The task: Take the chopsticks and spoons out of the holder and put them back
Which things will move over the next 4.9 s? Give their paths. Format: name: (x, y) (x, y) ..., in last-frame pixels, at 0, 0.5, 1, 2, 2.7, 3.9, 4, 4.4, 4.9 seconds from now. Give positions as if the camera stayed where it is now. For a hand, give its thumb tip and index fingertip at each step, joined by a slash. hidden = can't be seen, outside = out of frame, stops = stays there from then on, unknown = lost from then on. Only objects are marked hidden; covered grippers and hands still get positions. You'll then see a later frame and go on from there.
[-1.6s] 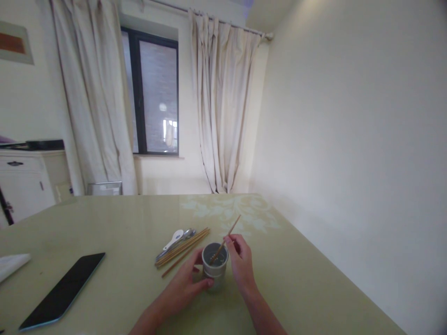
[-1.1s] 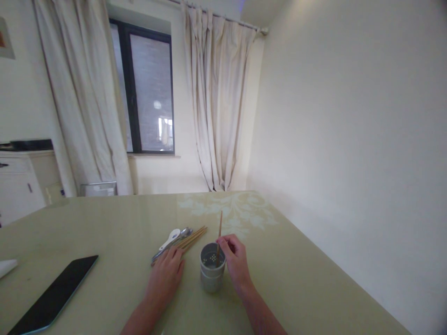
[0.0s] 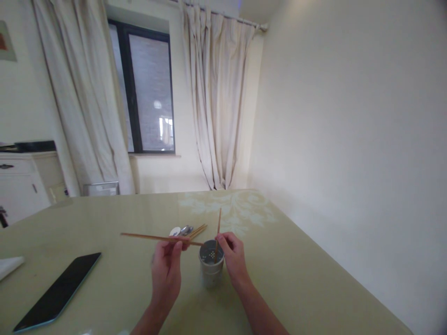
wooden chopstick: (218, 233) (214, 235) (212, 236) (207, 237) stops
dark wooden chopstick: (162, 239) (195, 233) (198, 234) stops
wooden chopstick: hidden hidden hidden (213, 240) (224, 236) (209, 236) stops
wooden chopstick: hidden hidden hidden (179, 253) (191, 247) (235, 226) (244, 224) (231, 233) (218, 234)
left hand: (179, 241)/(180, 240) (201, 248)/(201, 251) (194, 241)/(199, 243) (196, 254)/(201, 257) (182, 252)/(184, 256) (180, 252)/(192, 242) (172, 254)/(182, 244) (174, 253)/(177, 249) (182, 250)/(186, 253)
right hand: (218, 233)/(216, 241) (213, 237)/(212, 243) (210, 239)/(210, 244) (211, 238)/(211, 246) (230, 226)/(222, 224) (235, 224)/(233, 227) (249, 221)/(246, 222) (236, 226)/(233, 228) (218, 234)/(217, 239)

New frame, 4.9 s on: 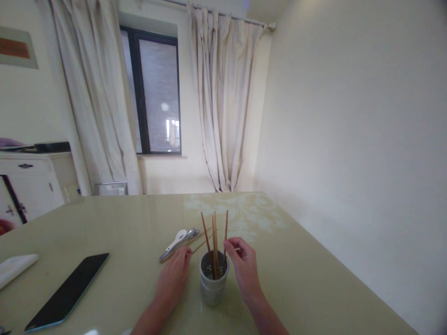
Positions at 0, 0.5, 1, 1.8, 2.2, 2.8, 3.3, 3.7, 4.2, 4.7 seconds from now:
wooden chopstick: (226, 240) (216, 245) hidden hidden hidden hidden hidden hidden hidden hidden
wooden chopstick: (195, 250) (209, 243) (239, 233) (229, 244) (222, 244) (217, 245) (217, 245) (217, 245) hidden hidden
wooden chopstick: (184, 247) (184, 247) (184, 247) (191, 252) (196, 252) (223, 247) (260, 228) (279, 234) (237, 243) (224, 242)
long metal spoon: hidden hidden hidden hidden hidden hidden (182, 242) (186, 252) (196, 249) (205, 246)
left hand: (188, 255)/(192, 258) (199, 256)/(205, 251) (188, 254)/(195, 245) (184, 257)/(187, 259) (186, 260)/(192, 262) (206, 261)/(212, 265) (176, 258)/(181, 251) (180, 257)/(184, 257) (185, 255)/(192, 257) (196, 254)/(202, 254)
right hand: (225, 240)/(224, 245) (227, 239)/(222, 247) (249, 228)/(245, 229) (237, 235)/(230, 229) (223, 242)/(222, 237) (220, 243)/(216, 252) (269, 227)/(268, 220) (292, 232)/(292, 224) (244, 236)/(240, 230) (231, 237)/(227, 237)

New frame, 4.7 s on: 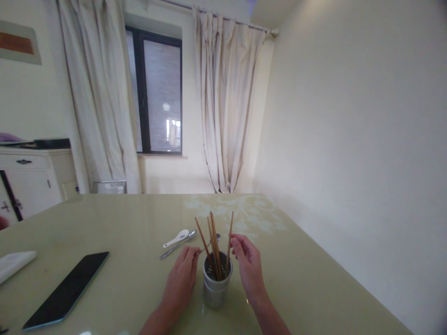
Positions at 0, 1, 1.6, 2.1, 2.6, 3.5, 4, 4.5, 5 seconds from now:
long metal spoon: (205, 247) (261, 230) (240, 251) (228, 249) stops
long metal spoon: (179, 246) (179, 246) (185, 251) (211, 251) (234, 239) (215, 263) (207, 267) stops
white ceramic soup spoon: (178, 237) (178, 237) (178, 237) (178, 237) (178, 237) (189, 250) (206, 245) (218, 245) (265, 230)
left hand: (197, 254)/(202, 255) (173, 255)/(181, 242) (177, 254)/(180, 256) (204, 256)/(207, 259) (194, 251)/(200, 254) (180, 257)/(186, 252) (203, 258)/(201, 257) (207, 265)/(209, 261) (209, 293)/(209, 254)
right hand: (233, 237)/(228, 237) (276, 226)/(272, 224) (245, 234)/(242, 234) (232, 237)/(226, 248) (245, 232)/(241, 236) (220, 252)/(219, 256) (237, 236)/(235, 250) (223, 242)/(220, 246) (282, 230)/(277, 226)

